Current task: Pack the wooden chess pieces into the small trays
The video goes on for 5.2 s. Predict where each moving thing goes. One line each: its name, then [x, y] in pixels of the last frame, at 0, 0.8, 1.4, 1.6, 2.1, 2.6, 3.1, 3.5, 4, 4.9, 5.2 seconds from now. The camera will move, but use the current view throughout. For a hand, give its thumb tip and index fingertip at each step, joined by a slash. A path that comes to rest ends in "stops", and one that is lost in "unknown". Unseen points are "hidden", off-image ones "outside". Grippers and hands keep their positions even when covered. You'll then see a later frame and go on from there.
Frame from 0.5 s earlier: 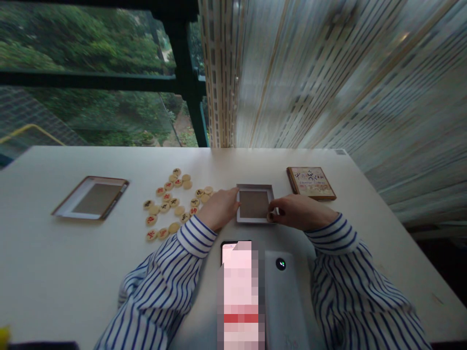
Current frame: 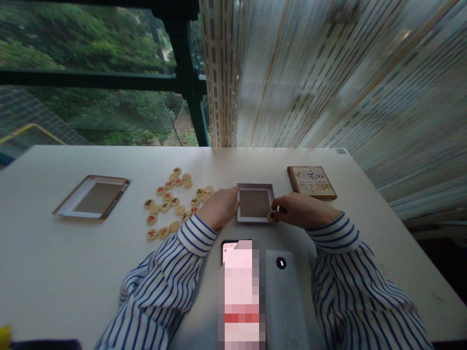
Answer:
left hand: [241, 203]/[240, 193] [196, 174]/[197, 164] [131, 220]/[132, 210] [134, 223]/[130, 211] [137, 198]/[136, 185] [148, 206]/[148, 196] [146, 207]/[149, 197] [147, 206]/[150, 196] [148, 207]/[151, 198] [148, 205]/[152, 196] [160, 205]/[165, 197]
right hand: [277, 213]/[273, 214] [269, 202]/[264, 200] [246, 219]/[244, 219] [240, 222]/[240, 220] [227, 206]/[229, 206] [190, 203]/[192, 199] [172, 204]/[178, 199] [173, 203]/[181, 200] [174, 203]/[180, 199] [170, 207]/[173, 200] [173, 209]/[173, 201]

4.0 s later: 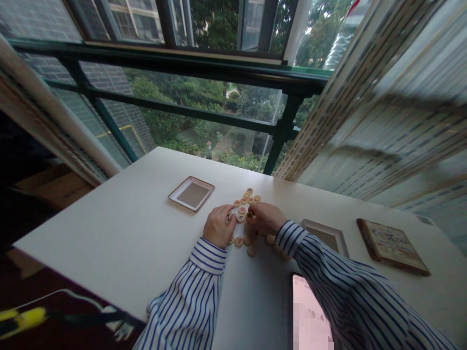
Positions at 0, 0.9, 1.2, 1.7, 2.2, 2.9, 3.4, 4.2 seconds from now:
round wooden chess piece: [250, 214] [255, 217] [260, 218] [268, 223] [279, 227] [296, 235] [301, 240] [307, 245]
left hand: [234, 215]/[236, 208] [239, 214]/[239, 207] [251, 217]/[250, 211] [266, 225]/[265, 220] [279, 231]/[275, 225] [295, 239]/[292, 232] [300, 241]/[298, 235] [309, 247]/[302, 242]
right hand: [249, 218]/[251, 216] [257, 222]/[256, 216] [261, 225]/[259, 217] [268, 229]/[266, 222] [281, 237]/[278, 227] [300, 246]/[294, 234] [306, 251]/[301, 238] [312, 257]/[305, 246]

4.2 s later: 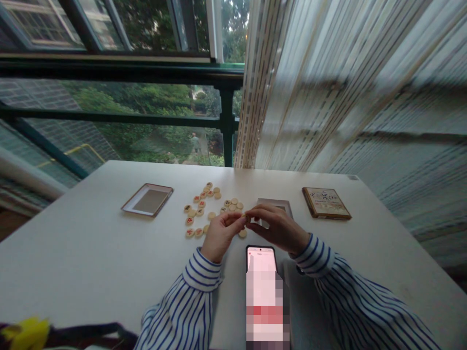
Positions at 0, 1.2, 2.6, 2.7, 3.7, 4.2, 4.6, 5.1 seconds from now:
round wooden chess piece: [247, 218] [253, 218] [276, 215] [276, 214] [283, 211] [284, 215] [282, 222] [281, 225]
left hand: [247, 218]/[246, 217] [253, 224]/[251, 216] [274, 215]/[273, 215] [274, 215]/[274, 215] [262, 221]/[265, 217] [262, 225]/[264, 221] stops
right hand: [249, 226]/[245, 219] [258, 227]/[252, 218] [279, 222]/[274, 213] [280, 221]/[275, 213] [288, 218]/[282, 213] [288, 220]/[284, 218] [286, 225]/[282, 223] [283, 227]/[282, 228]

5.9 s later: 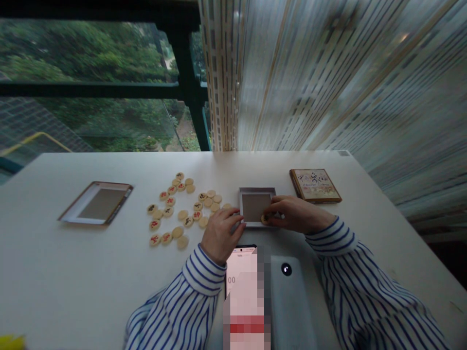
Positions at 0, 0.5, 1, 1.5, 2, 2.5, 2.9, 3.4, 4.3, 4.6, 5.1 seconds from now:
left hand: [243, 223]/[244, 217] [243, 223]/[245, 218] [243, 224]/[245, 218] [243, 223]/[245, 218] [244, 223]/[245, 218] [244, 223]/[244, 218] [244, 224]/[244, 218] [244, 224]/[244, 219] [264, 218]/[263, 220] stops
right hand: [269, 220]/[265, 220] [271, 219]/[265, 221] [271, 220]/[264, 222] [271, 221]/[264, 223] [271, 220]/[265, 222] [271, 221]/[265, 223] [273, 218]/[268, 218] [281, 213]/[275, 215] [282, 218]/[273, 219] stops

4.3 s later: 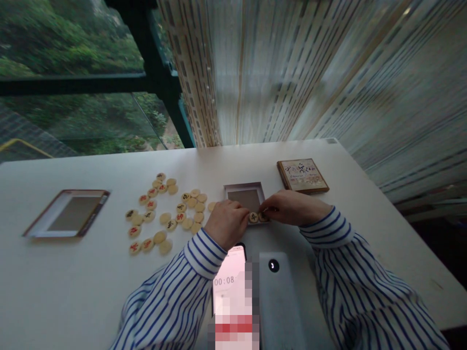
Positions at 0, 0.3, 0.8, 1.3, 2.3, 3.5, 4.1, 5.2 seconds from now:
left hand: [250, 215]/[250, 216] [250, 216]/[251, 217] [250, 217]/[252, 218] [251, 217]/[251, 217] [237, 212]/[240, 211] [155, 215]/[158, 205] [129, 218]/[132, 209] [146, 219]/[148, 208]
right hand: [269, 213]/[260, 215] [268, 213]/[260, 217] [268, 213]/[262, 217] [268, 213]/[263, 217] [268, 212]/[263, 212] [249, 189]/[245, 186] [198, 200]/[194, 195] [167, 214]/[165, 210]

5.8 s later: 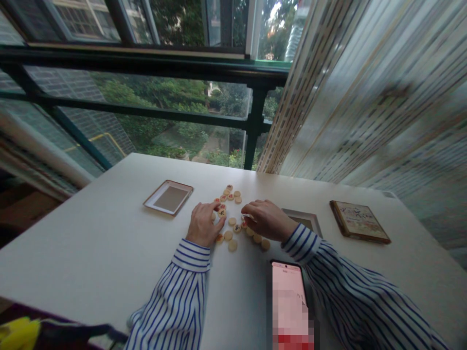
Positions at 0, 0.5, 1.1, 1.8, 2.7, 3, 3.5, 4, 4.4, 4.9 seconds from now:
round wooden chess piece: [221, 212] [233, 215] [261, 221] [290, 227] [304, 224] [305, 221] [305, 217] [307, 218] [307, 220] [305, 236]
left hand: [223, 216]/[221, 205] [235, 220]/[233, 208] [262, 228]/[263, 215] [292, 234]/[292, 220] [305, 222]/[302, 222] [307, 217]/[303, 218] [306, 214]/[302, 215] [308, 214]/[303, 215] [305, 216]/[301, 218] [292, 221]/[290, 218]
right hand: [247, 219]/[244, 216] [262, 217]/[258, 214] [285, 225]/[282, 225] [301, 231]/[296, 228] [310, 224]/[303, 222] [314, 225]/[305, 220] [314, 224]/[306, 215] [313, 226]/[306, 214] [310, 228]/[303, 219] [307, 237]/[300, 235]

